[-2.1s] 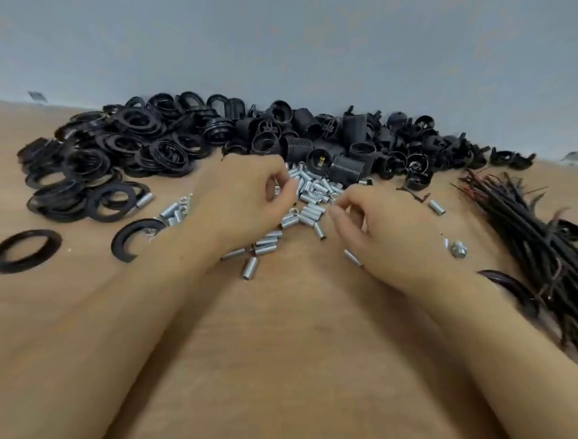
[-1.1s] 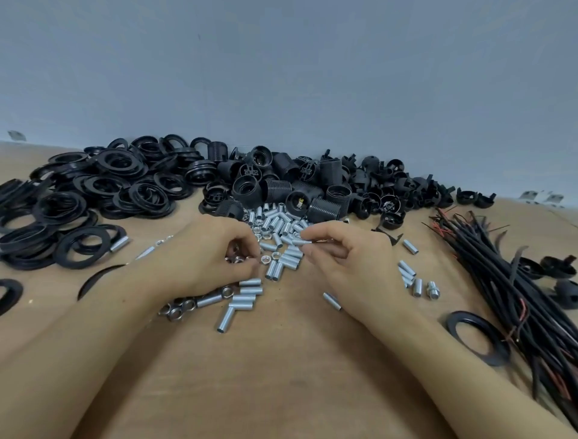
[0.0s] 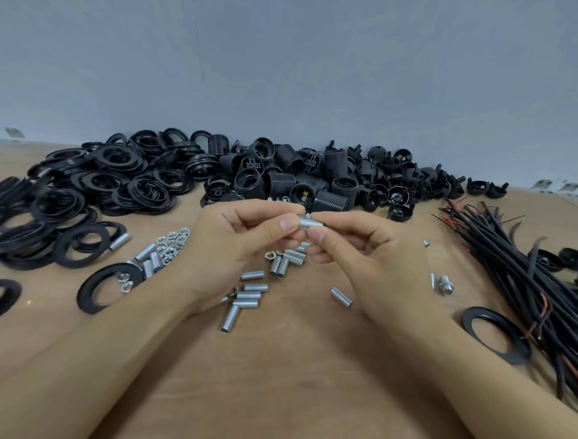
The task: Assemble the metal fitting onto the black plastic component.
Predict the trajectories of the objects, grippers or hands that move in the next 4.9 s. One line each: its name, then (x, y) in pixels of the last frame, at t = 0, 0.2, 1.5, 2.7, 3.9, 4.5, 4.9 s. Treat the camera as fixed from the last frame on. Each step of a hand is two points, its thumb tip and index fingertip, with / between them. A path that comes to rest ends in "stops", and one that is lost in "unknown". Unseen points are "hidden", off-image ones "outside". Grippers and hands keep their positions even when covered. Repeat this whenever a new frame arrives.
threaded metal tube: (312, 224) (309, 228) (313, 222) (342, 210) (438, 174) (317, 216) (315, 225)
metal hex nut: (304, 222) (308, 227) hidden (339, 211) (436, 174) (311, 217) (308, 224)
left hand: (297, 225)/(304, 212) (303, 236)/(307, 217) (228, 165)/(273, 176) (242, 225)/(237, 192) (368, 183)/(375, 184) (284, 222)/(281, 218) (289, 227)/(298, 194)
right hand: (312, 231)/(307, 218) (316, 225)/(309, 235) (318, 221)/(314, 238) (348, 214)/(344, 209) (448, 178)/(444, 173) (319, 219)/(316, 210) (320, 228)/(315, 223)

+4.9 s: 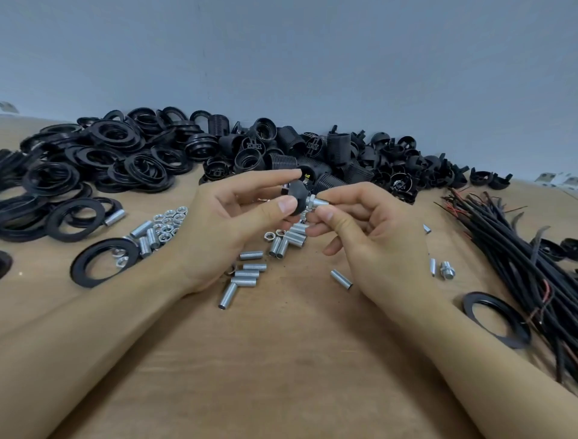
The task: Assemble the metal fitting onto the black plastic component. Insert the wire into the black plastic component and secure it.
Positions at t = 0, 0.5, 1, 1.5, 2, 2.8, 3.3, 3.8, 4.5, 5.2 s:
threaded metal tube: (318, 203) (315, 205) (326, 207) (328, 212) (324, 207) (321, 206) (307, 193) (292, 179) (280, 166) hidden
metal hex nut: (311, 202) (313, 204) (318, 205) (320, 210) (316, 206) (319, 205) (303, 194) (289, 185) (278, 171) hidden
black plastic socket cap: (297, 196) (302, 195) (304, 199) (308, 206) (305, 201) (306, 202) (288, 204) (277, 196) (271, 187) (245, 166)
black cable with red and black leads: hidden hidden hidden hidden hidden hidden hidden (514, 164) (407, 176) (389, 178)
left hand: (291, 203)/(301, 171) (283, 224)/(306, 212) (303, 211)/(303, 180) (306, 219)/(306, 184) (303, 214)/(304, 178) (307, 216)/(305, 174) (304, 216)/(295, 180) (299, 208)/(292, 170) (262, 166)/(281, 163) (232, 153)/(247, 157)
right hand: (322, 207)/(318, 200) (322, 196)/(316, 221) (342, 176)/(321, 220) (340, 177)/(330, 243) (335, 177)/(320, 233) (327, 187)/(338, 240) unknown

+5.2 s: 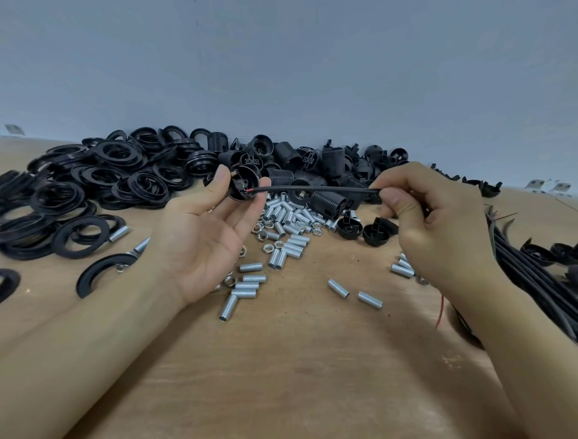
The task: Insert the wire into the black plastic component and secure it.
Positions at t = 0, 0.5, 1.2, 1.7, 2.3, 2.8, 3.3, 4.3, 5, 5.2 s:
black plastic socket cap: (243, 183) (250, 188) (249, 189) (248, 187) (254, 182) (242, 183) (238, 188) (245, 182) (299, 200) (255, 169)
black cable with red and black leads: (379, 191) (373, 193) (368, 201) (369, 203) (368, 221) (355, 197) (358, 191) (356, 226) (342, 211) (322, 157)
left hand: (231, 171)/(245, 174) (240, 174)/(250, 177) (238, 172)/(248, 175) (236, 170)/(242, 173) (260, 177)/(231, 154) (212, 155)/(240, 175) (217, 156)/(245, 178) (227, 166)/(247, 175) (276, 194)/(294, 201) (240, 175)/(260, 181)
right hand: (391, 189)/(372, 189) (381, 194)/(368, 194) (374, 196)/(361, 202) (375, 198)/(361, 203) (369, 215)/(362, 225) (359, 192)/(352, 205) (364, 187)/(357, 198) (330, 219)/(317, 212) (354, 216)/(321, 200) (362, 214)/(343, 170)

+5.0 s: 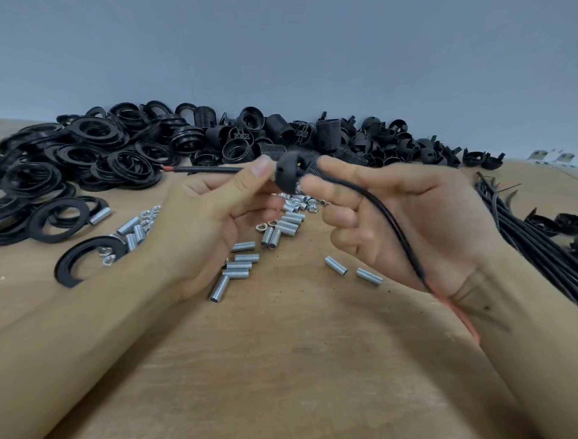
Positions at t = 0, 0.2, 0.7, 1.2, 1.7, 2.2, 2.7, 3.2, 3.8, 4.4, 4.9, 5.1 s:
threaded metal tube: hidden hidden (323, 174) (442, 199) (383, 262) (384, 269) (368, 278) (379, 276) (379, 270) hidden hidden hidden
metal hex nut: hidden (231, 148) (332, 174) (357, 217) (378, 255) (379, 263) (363, 273) (374, 270) (377, 262) hidden hidden hidden
black plastic socket cap: (291, 171) (242, 138) (346, 178) (441, 176) (364, 243) (364, 249) (349, 259) (360, 254) (364, 246) hidden hidden hidden
black cable with red and black leads: (339, 181) (315, 122) (308, 174) (446, 267) (429, 317) (429, 326) (413, 330) (421, 331) (416, 326) (431, 348) (449, 370) (447, 367)
black threaded lamp socket body: hidden hidden hidden (217, 179) (219, 189) (253, 214) (252, 216) (260, 207) (270, 191) (274, 209) (278, 213) (279, 213)
left hand: (266, 165)/(286, 173) (226, 145)/(249, 152) (253, 154)/(277, 172) (309, 239)/(312, 216) (237, 192)/(225, 165) (277, 219)/(290, 205) (295, 195)/(304, 203) (301, 210)/(296, 196) (269, 147)/(294, 173) (281, 149)/(311, 204) (285, 151)/(316, 210) (284, 152)/(313, 213)
right hand: (351, 186)/(315, 170) (360, 185)/(339, 139) (341, 157)/(325, 157) (445, 125)/(425, 155) (332, 205)/(311, 205) (326, 187)/(323, 194) (323, 184)/(320, 196) (322, 179)/(317, 193) (322, 172)/(322, 183) (305, 193)/(311, 198) stops

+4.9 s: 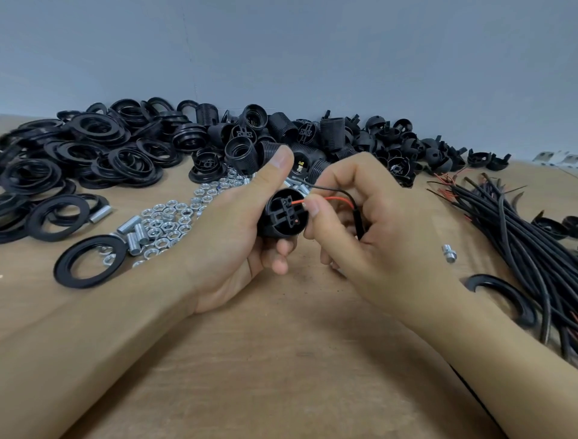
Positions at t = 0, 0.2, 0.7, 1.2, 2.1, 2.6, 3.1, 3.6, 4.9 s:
black cable with red and black leads: (461, 378) (458, 375) (357, 219) (355, 228) (453, 371) (323, 224) (343, 213) (345, 228) (341, 237)
black threaded lamp socket body: (284, 214) (285, 213) (287, 222) (284, 222) (280, 219) (277, 222) (272, 203) (273, 206) (276, 209)
left hand: (291, 149)/(321, 210) (290, 151)/(318, 213) (299, 159)/(305, 211) (288, 154)/(296, 216) (282, 149)/(304, 224) (273, 156)/(289, 210) (264, 133)/(278, 197) (264, 134)/(276, 196) (260, 139)/(273, 190)
right hand: (308, 197)/(316, 199) (311, 194)/(317, 197) (310, 209)/(315, 207) (304, 206)/(300, 206) (296, 224)/(300, 224) (288, 227)/(291, 231) (307, 191)/(300, 200) (291, 206)/(291, 209) (290, 215)/(293, 222)

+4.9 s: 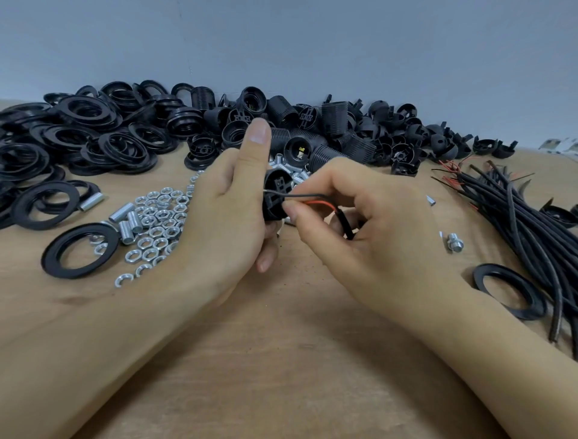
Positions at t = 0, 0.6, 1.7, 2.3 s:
black plastic socket cap: hidden hidden (340, 256) (354, 231)
black cable with red and black leads: (345, 224) (346, 204) (422, 334) (425, 331)
black threaded lamp socket body: (276, 195) (275, 185) (281, 189) (269, 185)
left hand: (259, 120)/(273, 176) (256, 111)/(269, 176) (276, 132)/(281, 177) (261, 140)/(267, 169)
right hand: (291, 201)/(294, 209) (308, 173)/(299, 175) (300, 175)/(295, 174) (343, 247)/(342, 215)

